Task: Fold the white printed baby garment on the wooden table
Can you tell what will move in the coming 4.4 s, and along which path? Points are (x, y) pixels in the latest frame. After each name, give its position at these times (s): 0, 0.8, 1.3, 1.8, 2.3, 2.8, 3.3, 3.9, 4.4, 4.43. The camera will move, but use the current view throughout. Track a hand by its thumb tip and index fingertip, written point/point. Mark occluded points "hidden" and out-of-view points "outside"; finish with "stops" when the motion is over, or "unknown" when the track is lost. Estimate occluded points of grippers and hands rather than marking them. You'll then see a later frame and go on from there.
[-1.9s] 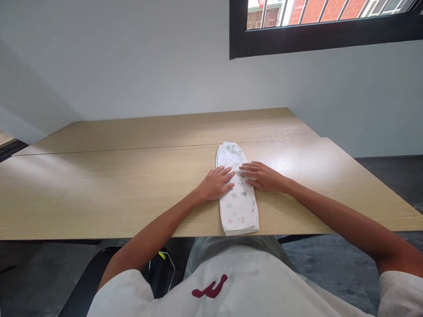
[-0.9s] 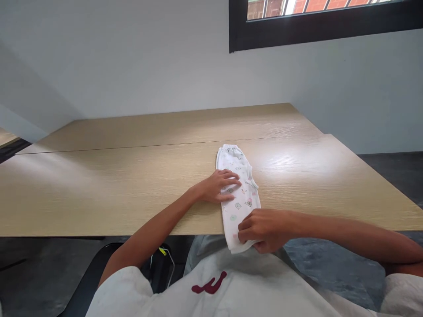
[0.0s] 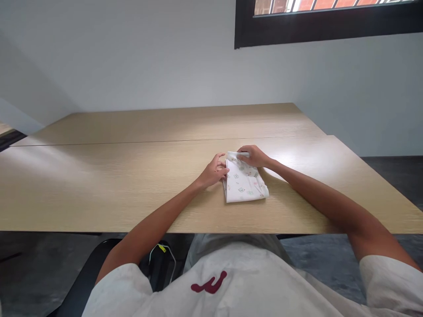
white printed baby pants: (245, 179) (244, 180) (243, 179) (240, 174) (242, 170) (241, 169) (241, 168) (242, 171) (243, 181) (243, 182)
left hand: (228, 169)/(226, 155) (240, 196)/(244, 170) (231, 207)/(243, 172) (233, 205)/(244, 188) (236, 174)/(236, 175) (233, 169)/(234, 168) (230, 167)/(232, 167) (230, 170)/(231, 172) (234, 180)/(230, 168) (235, 182)/(232, 170)
right hand: (238, 156)/(236, 157) (241, 161)/(237, 157) (256, 202)/(240, 178) unknown

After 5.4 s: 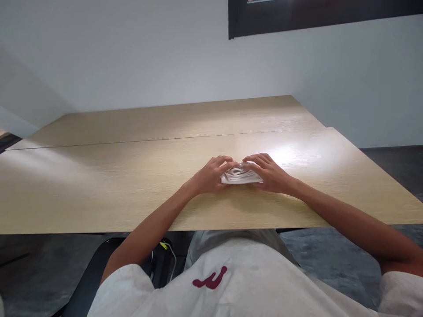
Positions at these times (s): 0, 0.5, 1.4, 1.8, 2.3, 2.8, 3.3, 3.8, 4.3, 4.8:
left hand: (231, 183)/(239, 167) (234, 191)/(242, 174) (233, 183)/(240, 175) (236, 181)/(238, 164) (232, 180)/(242, 164) (232, 180)/(241, 170) (233, 180)/(243, 173) (236, 180)/(241, 178) (234, 180)/(241, 181) (234, 180)/(237, 180)
right hand: (248, 181)/(243, 170) (246, 194)/(239, 175) (247, 181)/(240, 177) (249, 180)/(243, 180) (247, 177)/(248, 177) (246, 177)/(249, 177) (253, 175)/(256, 180) (252, 175)/(250, 175) (252, 173)/(258, 180) (252, 177)/(254, 178)

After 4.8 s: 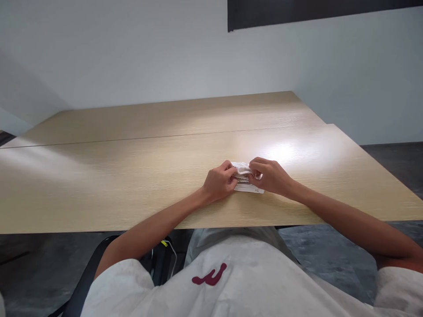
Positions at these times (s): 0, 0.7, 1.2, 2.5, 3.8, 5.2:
right hand: (252, 174)/(254, 176) (253, 179)/(244, 179) (253, 180)/(247, 178) (255, 182)/(253, 182) (252, 184)/(248, 178) (252, 185)/(244, 180)

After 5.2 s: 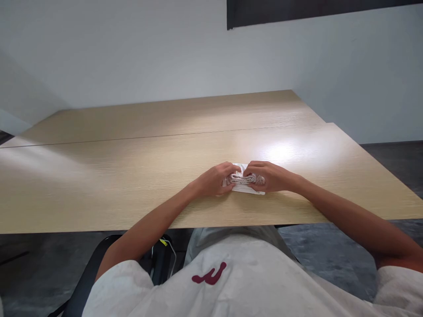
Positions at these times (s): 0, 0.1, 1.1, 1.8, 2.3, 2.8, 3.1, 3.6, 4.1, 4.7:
white printed baby pants: (243, 179) (243, 179) (240, 175) (240, 169) (240, 168) (241, 173) (243, 175) (244, 173) (245, 176) (241, 171)
left hand: (233, 184)/(240, 174) (233, 186)/(240, 176) (236, 184)/(236, 180) (230, 176)/(237, 165) (233, 175)/(231, 166) (235, 180)/(237, 168) (236, 181)/(240, 174) (237, 180)/(235, 166) (233, 178)/(236, 174) (231, 181)/(238, 168)
right hand: (251, 184)/(244, 179) (251, 185)/(245, 181) (249, 184)/(240, 177) (251, 176)/(240, 163) (252, 171)/(245, 165) (248, 176)/(243, 168) (247, 180)/(243, 172) (248, 180)/(245, 168) (252, 180)/(247, 169) (246, 183)/(241, 163)

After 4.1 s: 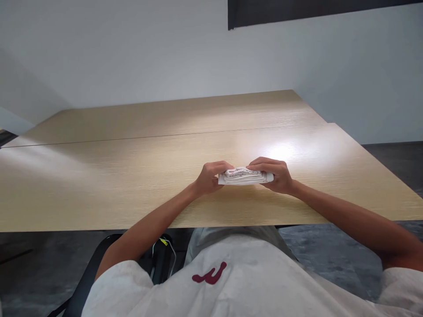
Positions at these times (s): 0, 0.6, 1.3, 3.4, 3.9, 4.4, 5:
white printed baby pants: (245, 176) (242, 171) (235, 168) (210, 83) (258, 98) (305, 113) (227, 165)
left hand: (233, 178)/(236, 174) (231, 181)/(238, 168) (225, 168)/(223, 168) outside/(197, 16) unknown
right hand: (253, 179)/(247, 169) (246, 183)/(241, 163) (246, 182)/(240, 174) (250, 175)/(250, 175) (252, 191)/(258, 192) (249, 195)/(258, 196) (246, 180)/(248, 181)

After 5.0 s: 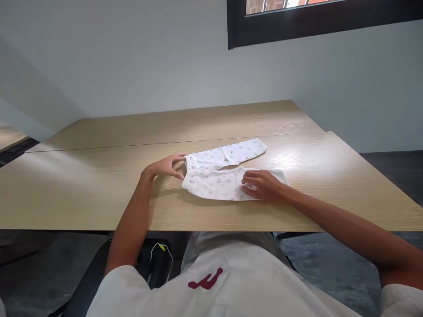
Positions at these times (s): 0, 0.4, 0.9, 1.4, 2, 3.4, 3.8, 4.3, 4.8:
left hand: (185, 179)/(190, 161) (199, 163)/(196, 163) (213, 196)/(218, 166) (212, 187)/(215, 168) (207, 181)/(206, 164) (207, 186)/(206, 160) (206, 175)/(205, 159) (192, 177)/(193, 171) (189, 174)/(189, 174)
right hand: (243, 186)/(245, 186) (243, 188)/(238, 175) (243, 188)/(237, 172) (244, 187)/(240, 163) (253, 182)/(248, 153) (254, 177)/(249, 155) (255, 177)/(249, 156) (254, 178)/(249, 160) (256, 177)/(256, 173)

